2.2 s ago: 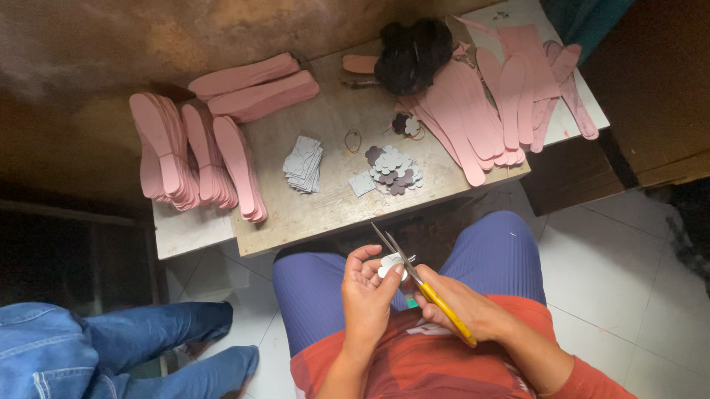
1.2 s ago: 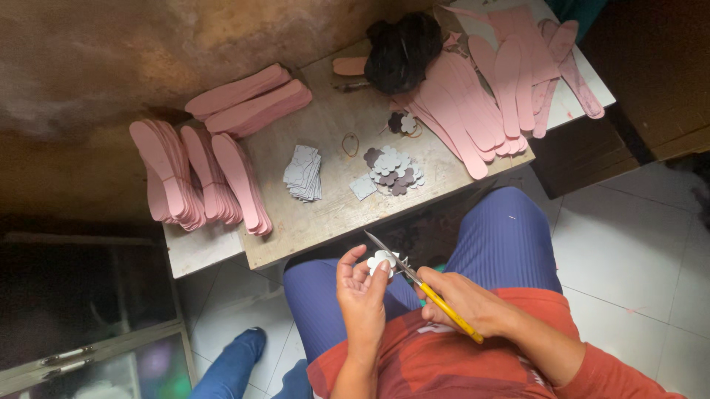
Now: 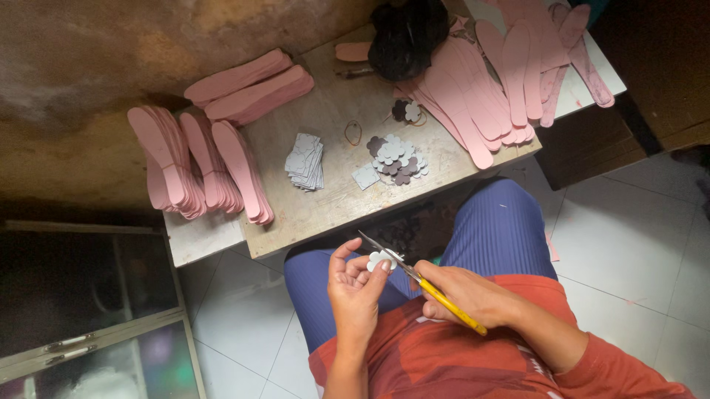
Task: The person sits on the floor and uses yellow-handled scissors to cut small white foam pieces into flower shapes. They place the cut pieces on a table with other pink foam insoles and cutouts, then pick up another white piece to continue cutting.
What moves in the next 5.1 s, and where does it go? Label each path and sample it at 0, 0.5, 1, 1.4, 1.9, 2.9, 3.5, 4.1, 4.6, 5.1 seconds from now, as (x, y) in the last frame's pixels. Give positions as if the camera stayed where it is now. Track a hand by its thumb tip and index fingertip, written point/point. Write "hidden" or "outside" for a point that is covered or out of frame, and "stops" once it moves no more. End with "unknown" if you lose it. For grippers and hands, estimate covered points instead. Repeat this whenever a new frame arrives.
white foam flower: (382, 260) (382, 260) (385, 261) (386, 262) (393, 261) (407, 261) (405, 263) (407, 267) (399, 268) (398, 270)
left hand: (383, 265)/(360, 242) (381, 265)/(355, 240) (381, 265)/(354, 240) (382, 265)/(355, 239) (391, 264)/(380, 253) (402, 263)/(396, 258) (396, 261)/(390, 256) (400, 266)/(393, 257) (392, 264)/(389, 257) (391, 266)/(388, 257)

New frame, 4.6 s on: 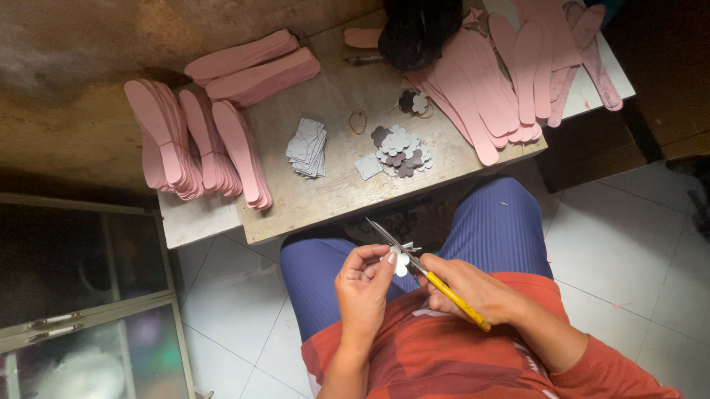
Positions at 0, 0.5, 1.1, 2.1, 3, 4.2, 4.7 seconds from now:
yellow-handled scissors: (428, 275) (427, 274) (427, 274) (427, 275) (433, 257) (439, 230) (431, 230)
white foam flower: (397, 262) (396, 263) (394, 262) (392, 264) (371, 251) (425, 140) (425, 140)
white foam square: (368, 166) (368, 166) (368, 166) (368, 166) (368, 166) (367, 170) (366, 204)
left hand: (391, 257)/(388, 250) (390, 259)/(387, 250) (389, 257)/(379, 241) (388, 257)/(376, 244) (365, 250)/(351, 233) (376, 166)/(353, 146) (367, 197)/(351, 186)
right hand: (425, 307)/(429, 279) (422, 310)/(429, 277) (421, 310)/(425, 277) (423, 310)/(433, 281) (431, 280)/(443, 275) (423, 235)/(422, 249) (418, 230)/(417, 248)

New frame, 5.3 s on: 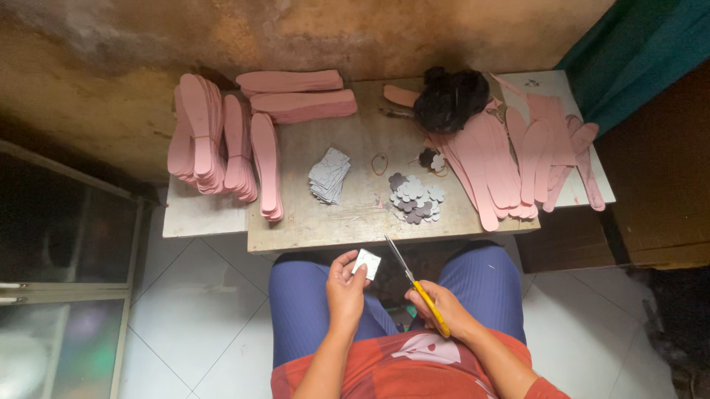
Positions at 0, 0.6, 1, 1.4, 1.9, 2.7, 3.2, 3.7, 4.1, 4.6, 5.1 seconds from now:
yellow-handled scissors: (416, 284) (415, 295) (412, 293) (420, 285) (412, 295) (415, 296) (415, 296) (418, 299) stops
white foam square: (366, 264) (385, 265) (381, 267) (388, 267) (389, 268) (391, 273) stops
left hand: (366, 260)/(357, 246) (384, 263)/(371, 248) (379, 267)/(365, 248) (388, 264)/(385, 251) (392, 270)/(377, 247) (392, 275)/(382, 255) (389, 274)/(381, 252) (397, 278)/(393, 255) stops
right hand: (399, 286)/(398, 294) (405, 296)/(390, 295) (398, 298)/(392, 295) (409, 286)/(399, 283) (402, 305)/(396, 297) (406, 302)/(409, 310) (409, 301)/(413, 314) (415, 311)/(409, 310) (417, 311)/(413, 314) stops

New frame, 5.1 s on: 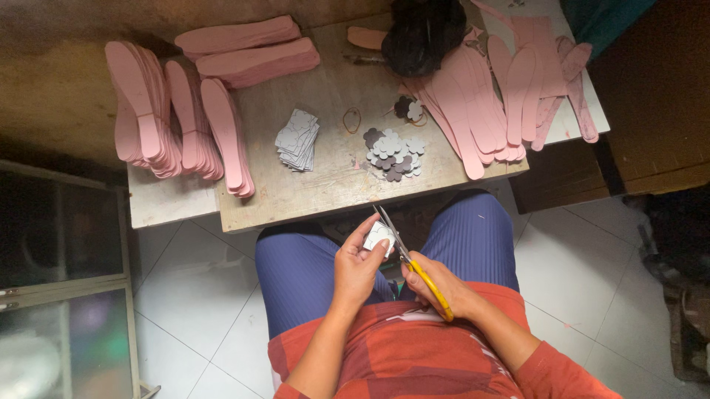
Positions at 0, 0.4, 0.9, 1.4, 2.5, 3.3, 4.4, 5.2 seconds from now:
yellow-handled scissors: (410, 260) (397, 261) (374, 221) (332, 178) (333, 182) (321, 249) (338, 244) (336, 245)
white foam square: (379, 239) (366, 232) (379, 209) (329, 163) (328, 163) (322, 228) (344, 227) (341, 227)
pink rectangular foam sheet: (538, 54) (538, 54) (538, 54) (541, 53) (464, 141) (357, 181) stops
brown and white foam flower: hidden hidden hidden (407, 173) (407, 173) (414, 163) (375, 179) (376, 180)
left hand: (387, 241)/(378, 214) (359, 236)/(358, 230) (368, 210)/(383, 205) (313, 162)/(332, 158) (315, 161)/(335, 156) (299, 232)/(326, 227) (327, 223)/(350, 224) (325, 225)/(347, 225)
right hand: (405, 274)/(409, 278) (391, 287)/(398, 267) (381, 247)/(391, 233) (528, 80)/(548, 74) (501, 151)/(501, 136) (410, 156)/(412, 144) (386, 193)/(385, 176) (381, 194)/(387, 175)

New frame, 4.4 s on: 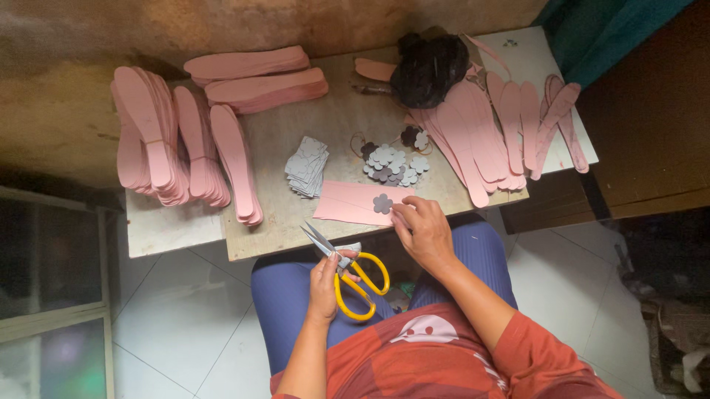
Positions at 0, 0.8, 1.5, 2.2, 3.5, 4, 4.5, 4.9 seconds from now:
yellow-handled scissors: (344, 269) (341, 270) (339, 270) hidden (334, 269) (339, 274) (349, 271) (322, 273)
white foam square: (349, 252) (347, 251) (346, 251) hidden (340, 250) (340, 254) (348, 249) (323, 254)
pink rectangular foam sheet: (361, 204) (361, 204) (361, 204) (361, 204) (376, 212) stops
brown and white foam flower: (383, 204) (383, 205) (388, 206) (388, 205) (422, 197) stops
right hand: (393, 218)/(393, 201) (387, 219)/(394, 200) (387, 216)/(395, 196) (390, 209)/(388, 201) (415, 205)/(415, 192) (362, 307)/(363, 273) (374, 286)/(371, 262) (412, 192)/(420, 176)

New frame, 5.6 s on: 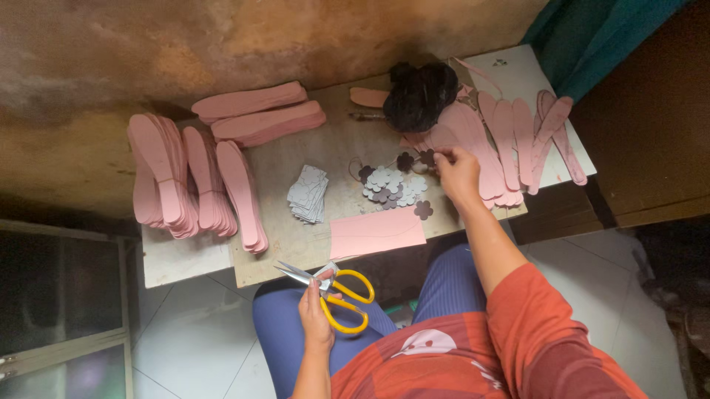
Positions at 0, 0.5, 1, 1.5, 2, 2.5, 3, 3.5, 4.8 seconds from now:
yellow-handled scissors: (327, 290) (330, 288) (336, 287) (334, 289) (333, 288) (319, 289) (314, 284) (303, 282) (309, 282)
white foam square: (327, 273) (331, 270) (335, 269) (335, 269) (333, 268) (320, 270) (314, 266) stops
pink rectangular foam sheet: (377, 233) (377, 233) (377, 233) (377, 233) (374, 231) (383, 242) (672, 311) outside hidden
brown and white foam flower: (427, 158) (387, 236) (387, 236) (387, 236) hidden hidden hidden hidden hidden
pen: (369, 116) (369, 116) (369, 116) (362, 144) (387, 240) (417, 266) (683, 343) outside hidden
left hand: (310, 274)/(330, 265) (313, 272)/(334, 263) (318, 271)/(340, 263) (319, 273)/(340, 266) (316, 271)/(337, 264) (301, 273)/(322, 263) (292, 265)/(313, 254) (282, 257)/(306, 247) (290, 259)/(312, 250)
right hand: (428, 144)/(429, 140) (395, 206)/(392, 196) (400, 121)/(401, 116) (344, 138)/(342, 132) (364, 248)/(369, 227) (396, 257)/(386, 237) (684, 316)/(674, 299) outside unknown

